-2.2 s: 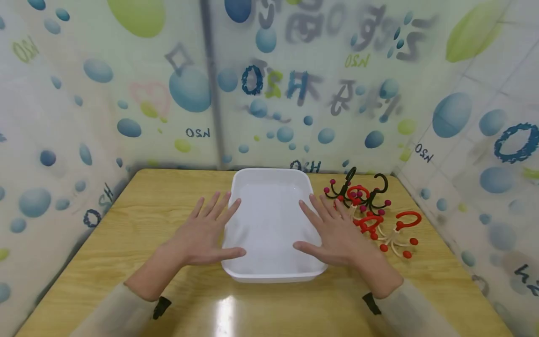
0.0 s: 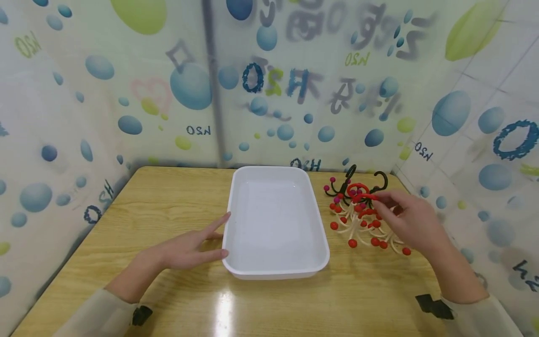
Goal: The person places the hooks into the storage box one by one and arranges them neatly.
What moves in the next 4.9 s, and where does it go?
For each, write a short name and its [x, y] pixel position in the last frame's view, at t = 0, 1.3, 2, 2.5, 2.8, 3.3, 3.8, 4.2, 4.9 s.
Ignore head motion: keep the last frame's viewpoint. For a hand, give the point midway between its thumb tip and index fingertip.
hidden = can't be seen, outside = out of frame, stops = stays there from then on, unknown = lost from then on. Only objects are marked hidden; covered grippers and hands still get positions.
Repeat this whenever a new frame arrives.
cream multi-prong hook with red top: [354, 220] [270, 189] stops
right hand: [368, 202] [272, 168] [274, 167] [295, 165] [324, 173] [394, 192] [409, 213] [409, 214] [405, 208]

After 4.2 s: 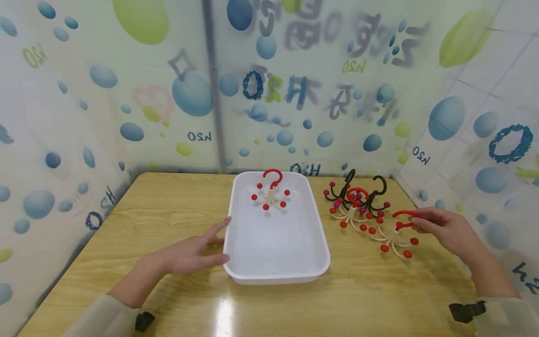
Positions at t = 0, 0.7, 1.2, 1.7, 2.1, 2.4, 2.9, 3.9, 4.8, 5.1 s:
cream multi-prong hook with red top: [396, 235] [393, 232] [343, 220] [287, 207] [261, 201] [256, 202] [256, 208] stops
right hand: [408, 217] [404, 210] [353, 195] [290, 184] [262, 180] [257, 181] [259, 187] [291, 183] [360, 188] [358, 190]

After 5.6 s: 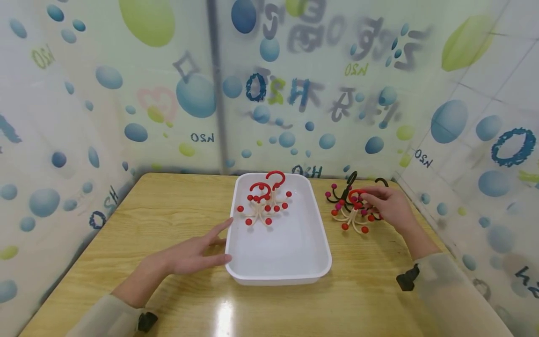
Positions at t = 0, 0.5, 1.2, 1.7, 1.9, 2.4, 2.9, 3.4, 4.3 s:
cream multi-prong hook with red top: [354, 213] [353, 208] [316, 205] [296, 203] [293, 205] [289, 213] stops
right hand: [357, 193] [360, 187] [323, 182] [299, 181] [295, 184] [292, 192] [293, 193] [300, 191] [332, 206]

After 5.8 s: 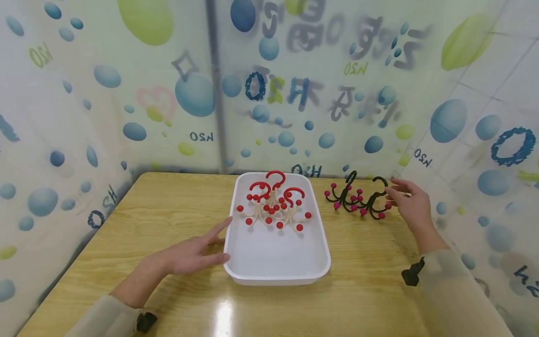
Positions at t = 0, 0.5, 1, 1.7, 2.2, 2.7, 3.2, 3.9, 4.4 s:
black multi-prong hook with pink tips: [372, 201] [374, 201] [386, 202] [351, 219] [301, 221] [266, 220] [259, 230] stops
right hand: [383, 183] [384, 185] [397, 187] [362, 197] [308, 199] [273, 203] [263, 211] [264, 210] [279, 209]

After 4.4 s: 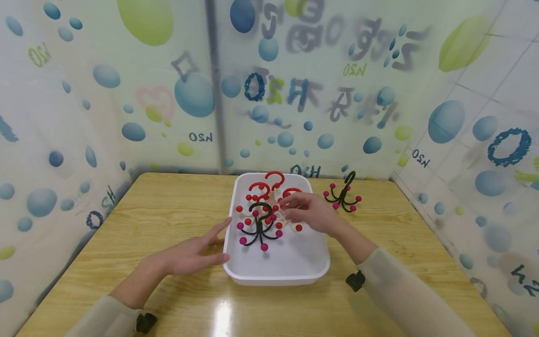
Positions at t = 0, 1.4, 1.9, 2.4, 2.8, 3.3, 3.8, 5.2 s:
black multi-prong hook with pink tips: [342, 194] [342, 194] [342, 194] [342, 194] [338, 192] [340, 196] [336, 205] [286, 229]
right hand: [279, 210] [360, 191] [358, 175] [349, 172] [350, 174] [355, 179] [362, 185] [299, 210]

